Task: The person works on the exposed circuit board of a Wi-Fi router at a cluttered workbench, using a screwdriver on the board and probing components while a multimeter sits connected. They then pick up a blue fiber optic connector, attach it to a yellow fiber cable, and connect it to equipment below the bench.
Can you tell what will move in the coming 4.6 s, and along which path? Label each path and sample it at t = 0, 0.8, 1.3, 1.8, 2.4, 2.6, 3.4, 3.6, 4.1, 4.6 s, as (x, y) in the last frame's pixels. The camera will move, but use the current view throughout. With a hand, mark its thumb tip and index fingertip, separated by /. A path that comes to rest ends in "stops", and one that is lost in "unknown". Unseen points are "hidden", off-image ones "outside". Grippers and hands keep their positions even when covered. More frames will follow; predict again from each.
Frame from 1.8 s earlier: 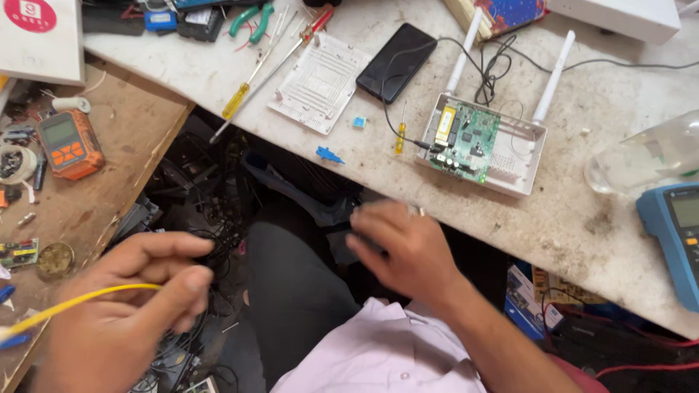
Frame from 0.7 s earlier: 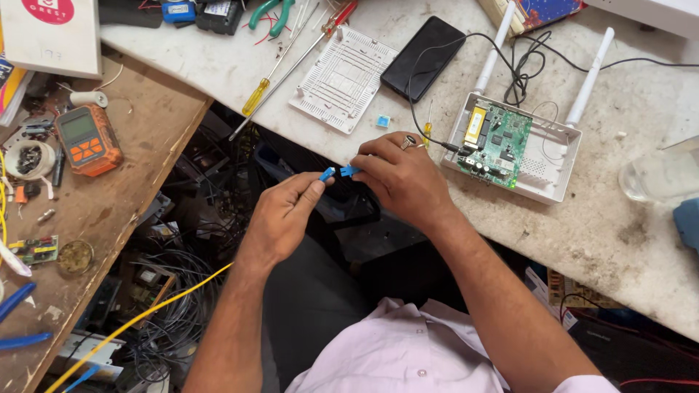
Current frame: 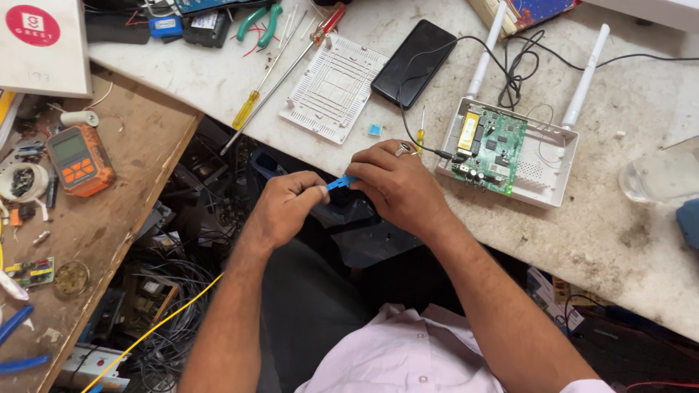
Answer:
blue fiber optic connector: (345, 181) (356, 184) (363, 167) (386, 240) (397, 251) stops
yellow fiber cable with blue plug: (166, 320) (204, 310) (224, 320) (335, 309) (396, 320) stops
left hand: (322, 190)/(325, 197) (341, 189)/(340, 200) (348, 185)/(339, 187) (367, 224)/(354, 215) (477, 262)/(475, 240) (515, 238)/(514, 198) (538, 226)/(558, 170) (534, 224)/(554, 170) (534, 226)/(554, 174) (538, 230)/(562, 173)
right hand: (353, 187)/(349, 172) (368, 189)/(364, 175) (462, 226)/(468, 214) (589, 215)/(614, 195) (579, 222)/(605, 201) (584, 225)/(608, 204) (593, 230)/(617, 208) (593, 229)/(616, 208) (591, 231)/(616, 211) (595, 234)/(619, 213)

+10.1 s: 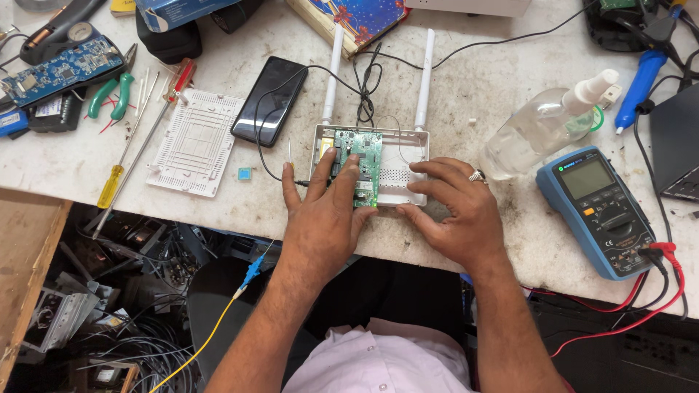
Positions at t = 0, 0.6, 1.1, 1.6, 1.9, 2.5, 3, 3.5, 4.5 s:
left hand: (373, 211)/(354, 168) (375, 210)/(356, 166) (378, 210)/(359, 167) (377, 206)/(359, 164) (379, 206)/(360, 164) (379, 204)/(361, 161) (387, 205)/(361, 154) stops
right hand: (402, 210)/(409, 187) (405, 208)/(412, 186) (406, 210)/(416, 187) (408, 206)/(416, 183) (409, 205)/(417, 182) stops

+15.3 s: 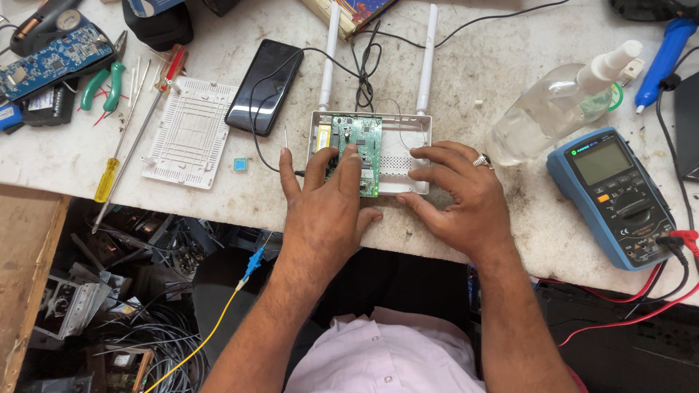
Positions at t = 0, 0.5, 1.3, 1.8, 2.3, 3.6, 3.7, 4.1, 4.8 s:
left hand: (378, 217)/(353, 149) (378, 217)/(353, 148) (379, 217)/(353, 149) (378, 218)/(354, 149) (378, 217)/(354, 148) (397, 208)/(361, 146) (395, 208)/(361, 146) (393, 211)/(358, 149) (263, 161)/(249, 151)

